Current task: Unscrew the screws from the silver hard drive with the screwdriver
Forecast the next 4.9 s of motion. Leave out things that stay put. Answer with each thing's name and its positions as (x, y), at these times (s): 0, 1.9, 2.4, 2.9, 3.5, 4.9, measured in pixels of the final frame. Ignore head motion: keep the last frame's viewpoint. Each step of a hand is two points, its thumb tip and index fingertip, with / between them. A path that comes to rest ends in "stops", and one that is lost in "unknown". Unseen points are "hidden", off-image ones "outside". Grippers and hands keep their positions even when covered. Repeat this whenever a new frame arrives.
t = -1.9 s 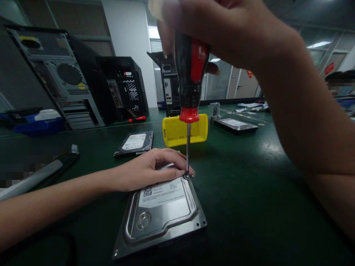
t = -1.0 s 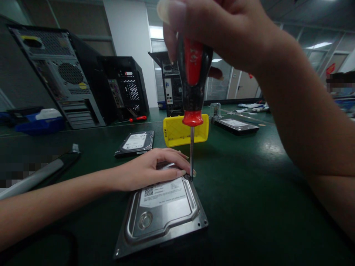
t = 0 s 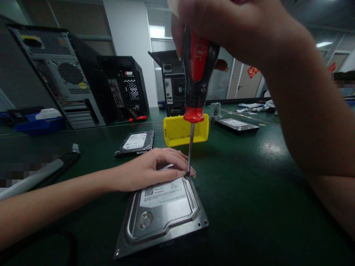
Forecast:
red and black screwdriver: (196, 96) (196, 96) (192, 95) (188, 95) (188, 94) (181, 94)
right hand: outside/(195, 26) outside/(179, 38) unknown

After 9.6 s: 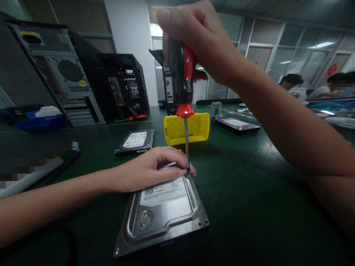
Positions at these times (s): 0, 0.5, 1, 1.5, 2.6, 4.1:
right hand: (155, 4)/(168, 58) (160, 19)/(174, 64) (163, 18)/(181, 62) (162, 13)/(181, 59) (160, 26)/(174, 65) (158, 24)/(171, 65)

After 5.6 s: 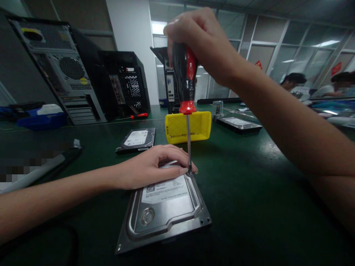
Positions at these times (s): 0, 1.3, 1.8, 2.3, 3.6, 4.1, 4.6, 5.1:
right hand: (168, 18)/(173, 54) (165, 29)/(168, 59) outside/(167, 38) outside/(159, 34) outside/(159, 43) outside/(159, 41) outside/(158, 46) outside/(151, 40)

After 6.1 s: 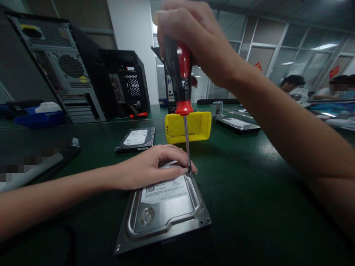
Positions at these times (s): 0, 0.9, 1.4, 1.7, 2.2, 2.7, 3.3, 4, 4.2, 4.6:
red and black screwdriver: (183, 91) (186, 89) (190, 89) (189, 90) (187, 90) (183, 90) stops
right hand: (158, 5)/(163, 44) outside/(170, 27) outside/(169, 23) outside/(162, 26) outside/(167, 31) outside/(150, 34) (155, 9)/(165, 44) (155, 14)/(159, 46) (150, 4)/(156, 45) (153, 15)/(157, 48)

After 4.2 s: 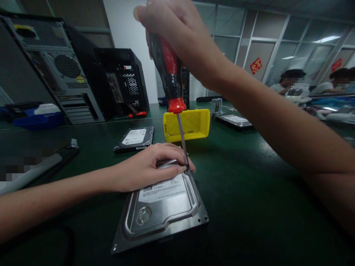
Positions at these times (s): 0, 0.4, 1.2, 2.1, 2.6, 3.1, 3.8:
right hand: outside/(148, 40) (142, 9)/(149, 44) (146, 12)/(151, 46) (143, 1)/(149, 40) (143, 6)/(150, 42) (154, 34)/(161, 62) outside/(149, 30)

